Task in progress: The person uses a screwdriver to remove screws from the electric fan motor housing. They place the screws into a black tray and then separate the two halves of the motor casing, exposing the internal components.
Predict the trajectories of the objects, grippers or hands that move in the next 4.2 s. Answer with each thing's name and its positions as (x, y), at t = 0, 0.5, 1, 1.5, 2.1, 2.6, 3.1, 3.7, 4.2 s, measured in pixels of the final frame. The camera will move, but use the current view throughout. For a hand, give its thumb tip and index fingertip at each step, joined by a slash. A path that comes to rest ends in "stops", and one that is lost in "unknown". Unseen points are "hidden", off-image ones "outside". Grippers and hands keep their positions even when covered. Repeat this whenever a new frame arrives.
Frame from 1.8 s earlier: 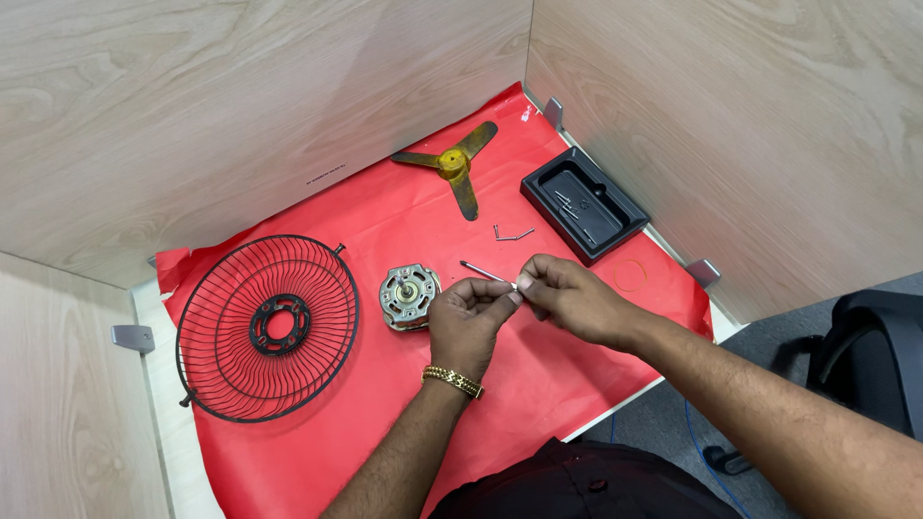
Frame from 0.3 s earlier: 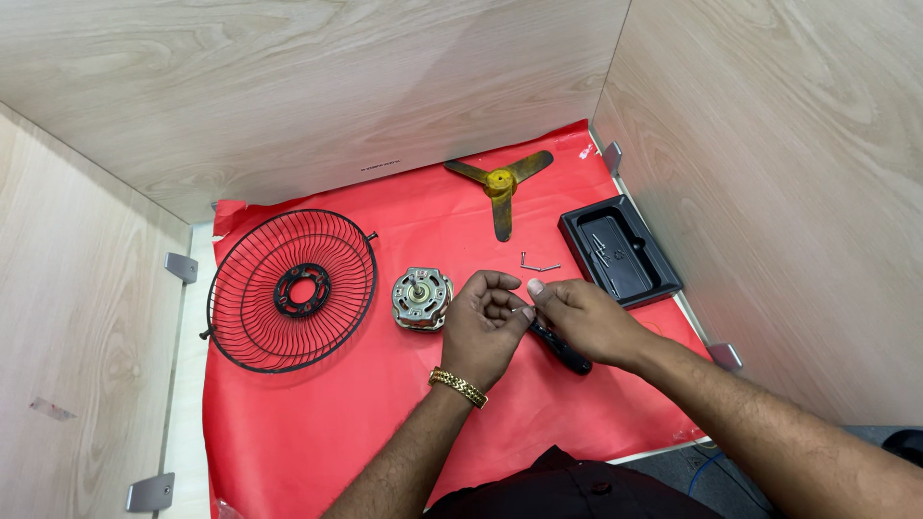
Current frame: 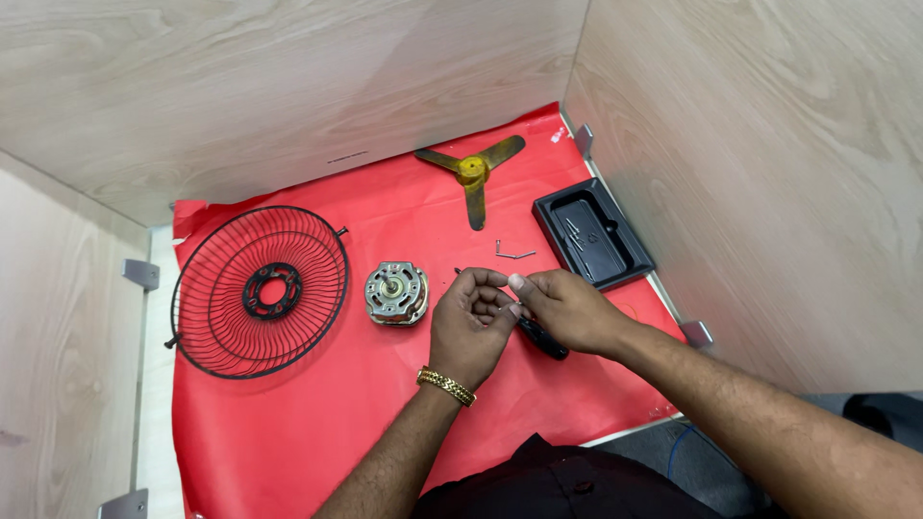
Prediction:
black-handled screwdriver: (528, 327) (528, 327) (528, 327) (528, 327) (528, 327) (528, 327) (528, 327) (510, 332) (515, 330)
long silver screw: (512, 303) (496, 302) (470, 287) (465, 288) (464, 288) (514, 276) (573, 249) stops
left hand: (516, 308)/(505, 282) (495, 306)/(483, 274) (467, 313)/(458, 282) (464, 316)/(456, 284) (467, 311)/(455, 282) (459, 321)/(442, 289) (374, 343)/(342, 303) (392, 346)/(365, 276) (409, 356)/(348, 302)
right hand: (510, 281)/(531, 318) (498, 291)/(502, 309) (470, 296)/(478, 325) (473, 290)/(478, 322) (473, 295)/(481, 323) (518, 265)/(524, 287) (523, 279)/(540, 280) (518, 371)/(534, 344) (519, 367)/(539, 338)

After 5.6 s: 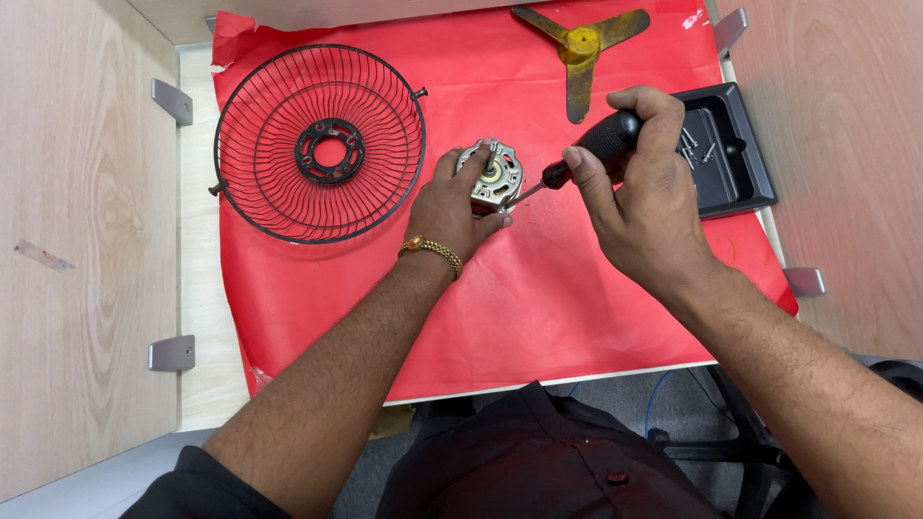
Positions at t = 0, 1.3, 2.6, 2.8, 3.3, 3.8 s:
black-handled screwdriver: (574, 166) (557, 180) (541, 192) (545, 181) (556, 160) (557, 171)
left hand: (509, 228)/(487, 142) (509, 240)/(495, 139) (505, 229)/(480, 158) (498, 233)/(482, 158) (498, 234)/(479, 158) (501, 247)/(480, 153)
right hand: (575, 154)/(620, 100) (544, 173)/(582, 143) (515, 234)/(527, 172) (533, 173)/(581, 160) (536, 184)/(579, 145) (537, 163)/(578, 144)

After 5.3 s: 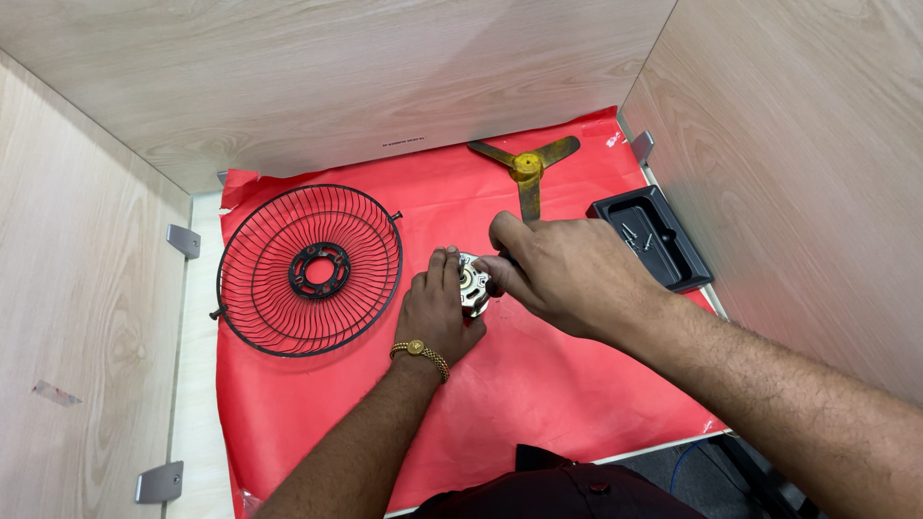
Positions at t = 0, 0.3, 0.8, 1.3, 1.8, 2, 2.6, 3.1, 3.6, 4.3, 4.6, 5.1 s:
right hand: (489, 268)/(524, 251) (492, 268)/(528, 256) (483, 281)/(525, 254) (486, 274)/(499, 241) (489, 267)/(531, 248) (482, 286)/(522, 253) (495, 282)/(524, 248) (493, 282)/(502, 240) (494, 261)/(523, 242) (500, 270)/(500, 242) (490, 280)/(500, 250) (496, 270)/(528, 249)

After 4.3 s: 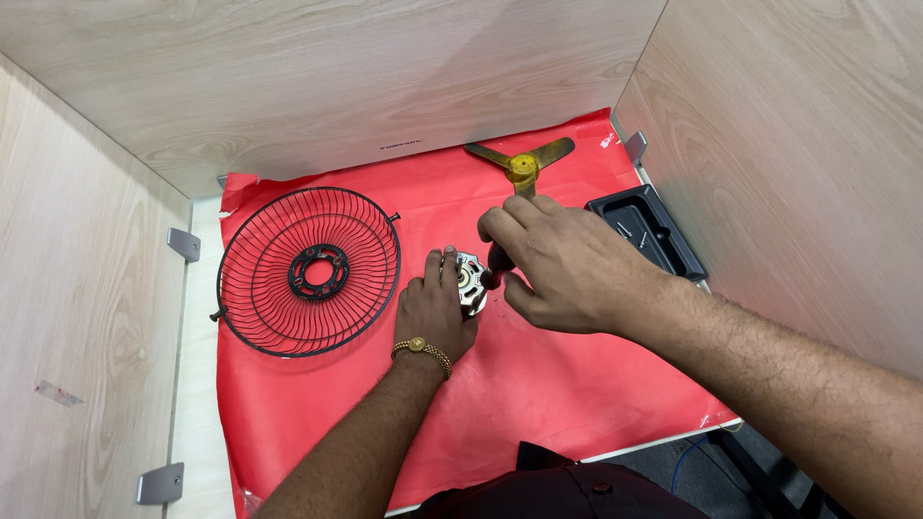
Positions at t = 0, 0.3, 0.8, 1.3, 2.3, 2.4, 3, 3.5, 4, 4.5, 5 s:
right hand: (496, 267)/(496, 240) (486, 277)/(495, 247) (491, 268)/(523, 248) (486, 271)/(522, 241) (495, 271)/(526, 246) (486, 271)/(501, 244) (500, 264)/(530, 253) (480, 285)/(496, 233) (493, 267)/(526, 254) (478, 287)/(510, 246) (490, 272)/(517, 238)

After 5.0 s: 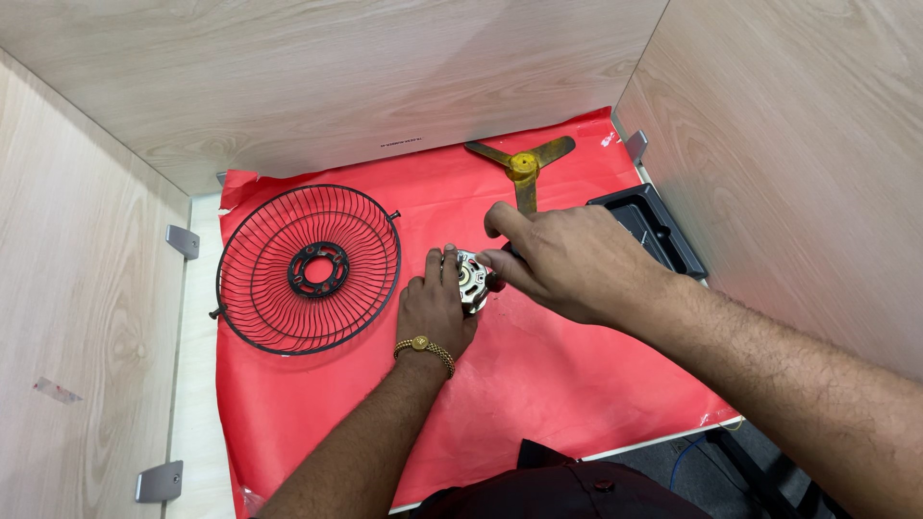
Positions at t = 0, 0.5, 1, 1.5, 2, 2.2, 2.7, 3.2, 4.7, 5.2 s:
black-handled screwdriver: (500, 274) (504, 271) (496, 264) (498, 268) (503, 263) (499, 265) (502, 257) (529, 250) (513, 270) (513, 270)
right hand: (493, 269)/(519, 236) (477, 267)/(508, 247) (474, 279)/(495, 247) (495, 264)/(519, 249) (489, 284)/(510, 249) (486, 272)/(500, 248) (492, 269)/(515, 245) (536, 228)/(562, 212) (489, 304)/(497, 310) (485, 297)/(499, 304)

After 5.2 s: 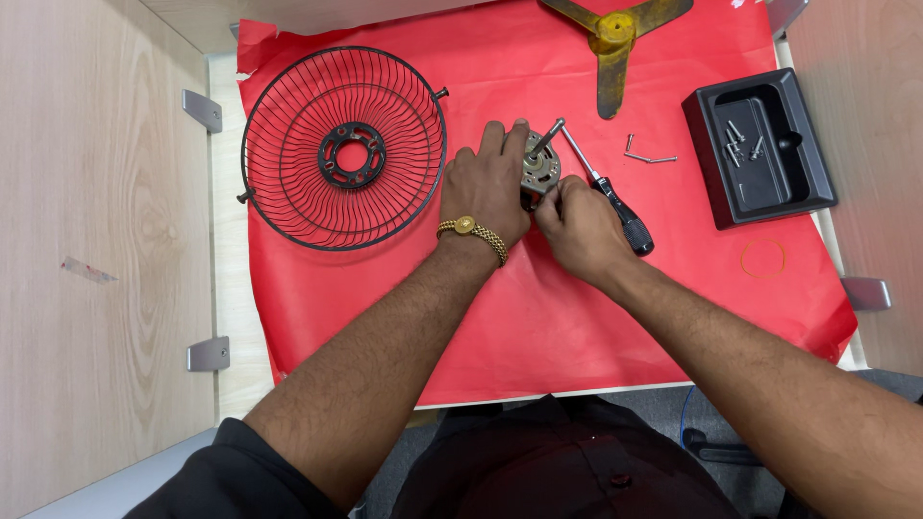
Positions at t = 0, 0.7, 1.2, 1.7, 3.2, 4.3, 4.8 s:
silver fan motor: (535, 166) (496, 171) (499, 159) stops
long silver screw: (537, 209) (561, 192) (576, 197) (579, 182) (606, 179) (613, 181) (615, 179)
small silver nut: (543, 223) (543, 223) (543, 223) (560, 191) (603, 183) (612, 185) (615, 185)
left hand: (520, 205)/(516, 122) (490, 213)/(470, 137) (543, 228)/(531, 209) (563, 188)/(562, 190) (587, 184)/(564, 165) (601, 181)/(591, 168) (604, 185)/(595, 166)
right hand: (544, 199)/(558, 207) (577, 185)/(580, 202) (591, 187)/(590, 210) (601, 178)/(601, 194) (616, 174)/(621, 181) (628, 178)/(622, 185) (637, 165)/(626, 189)

